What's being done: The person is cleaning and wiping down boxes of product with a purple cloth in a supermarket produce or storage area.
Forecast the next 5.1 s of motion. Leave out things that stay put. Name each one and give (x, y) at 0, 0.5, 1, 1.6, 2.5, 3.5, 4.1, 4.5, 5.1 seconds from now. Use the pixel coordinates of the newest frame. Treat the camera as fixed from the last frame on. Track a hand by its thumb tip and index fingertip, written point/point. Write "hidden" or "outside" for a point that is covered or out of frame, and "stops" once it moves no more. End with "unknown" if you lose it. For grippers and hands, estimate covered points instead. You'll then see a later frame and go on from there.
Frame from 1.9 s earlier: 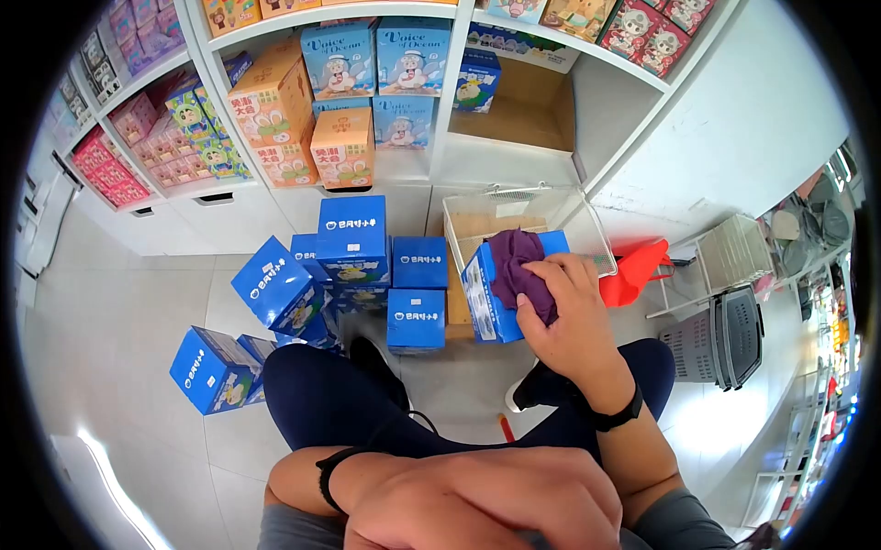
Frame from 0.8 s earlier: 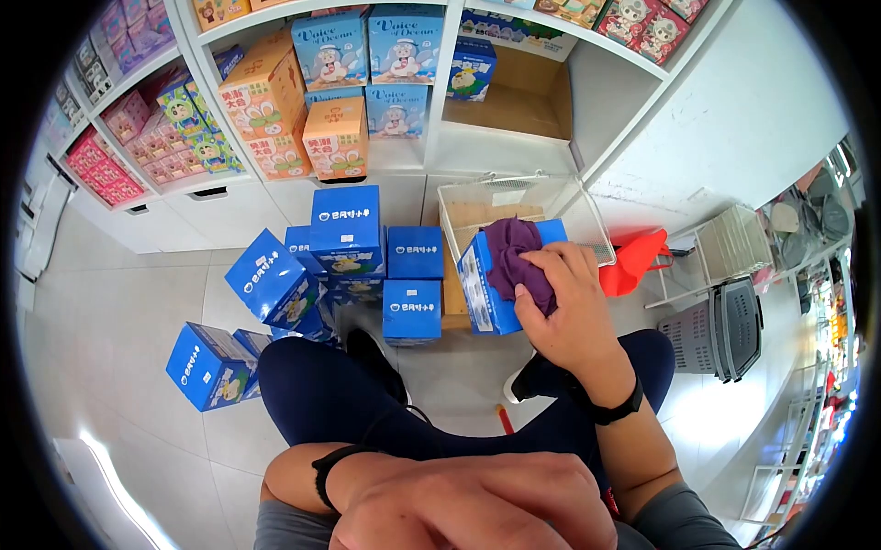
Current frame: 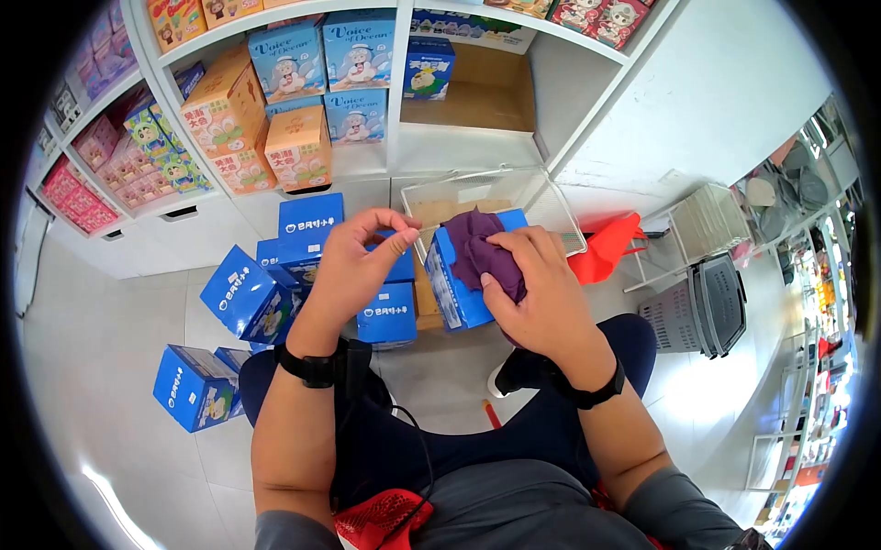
purple cloth: (485, 252) (499, 248) (483, 237) (448, 239) (520, 224) (505, 258) (528, 243) (522, 238) (503, 228)
left hand: (414, 234)/(406, 234) (466, 321)/(429, 218) (480, 347)/(436, 229) (474, 341)/(437, 232) (474, 339)/(436, 235) stops
right hand: (491, 281)/(495, 242) (502, 267)/(506, 232) (478, 245)/(488, 222) (447, 243)/(454, 228) (516, 227)/(523, 215) (501, 304)/(513, 286) (539, 264)/(548, 250) (529, 253)/(534, 238) (502, 242)/(506, 223)

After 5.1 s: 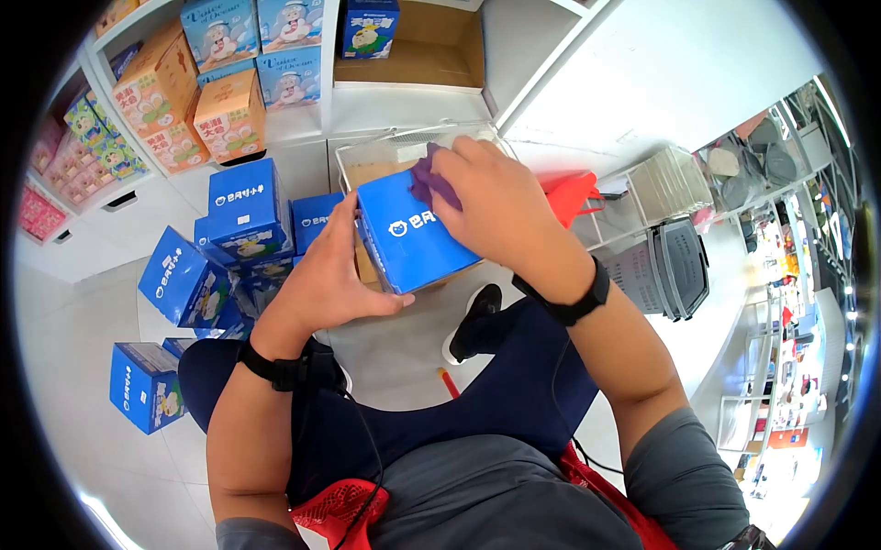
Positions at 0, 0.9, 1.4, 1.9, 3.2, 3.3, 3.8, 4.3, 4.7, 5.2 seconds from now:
purple cloth: (438, 180) (389, 241) (369, 208) (470, 190) (493, 155) (483, 158) (442, 191) (407, 245) (409, 219) (422, 222)
right hand: (437, 196)/(441, 174) (421, 298)/(413, 272) (383, 243)/(377, 215) (479, 214)/(484, 195) (496, 94)/(483, 99) (505, 98)/(483, 94) (438, 215)/(460, 151) (430, 290)/(421, 251) (432, 251)/(429, 227) (429, 256)/(411, 224)

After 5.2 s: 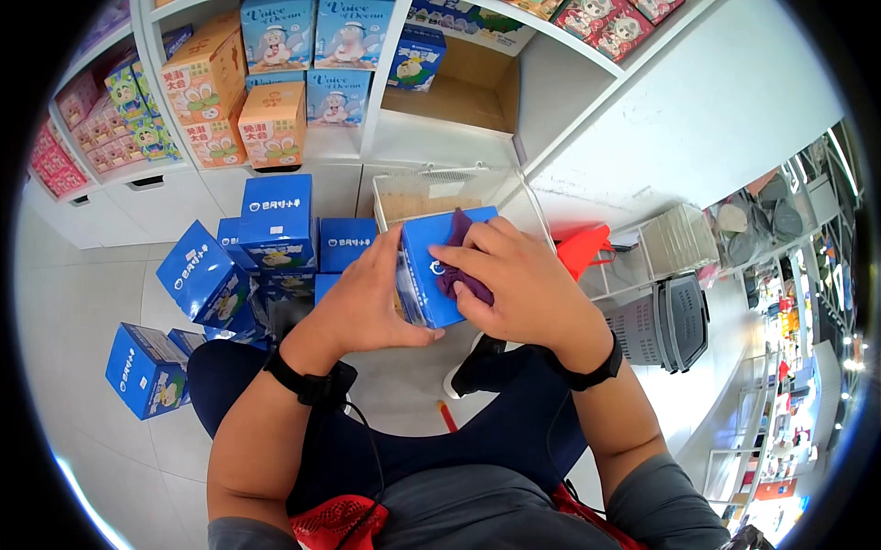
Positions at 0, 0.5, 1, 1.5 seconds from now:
purple cloth: (464, 264) (487, 264) (483, 243) (422, 236)
right hand: (466, 295)/(454, 264) (485, 293)/(472, 231) (467, 267)/(483, 212) (422, 252)/(424, 209)

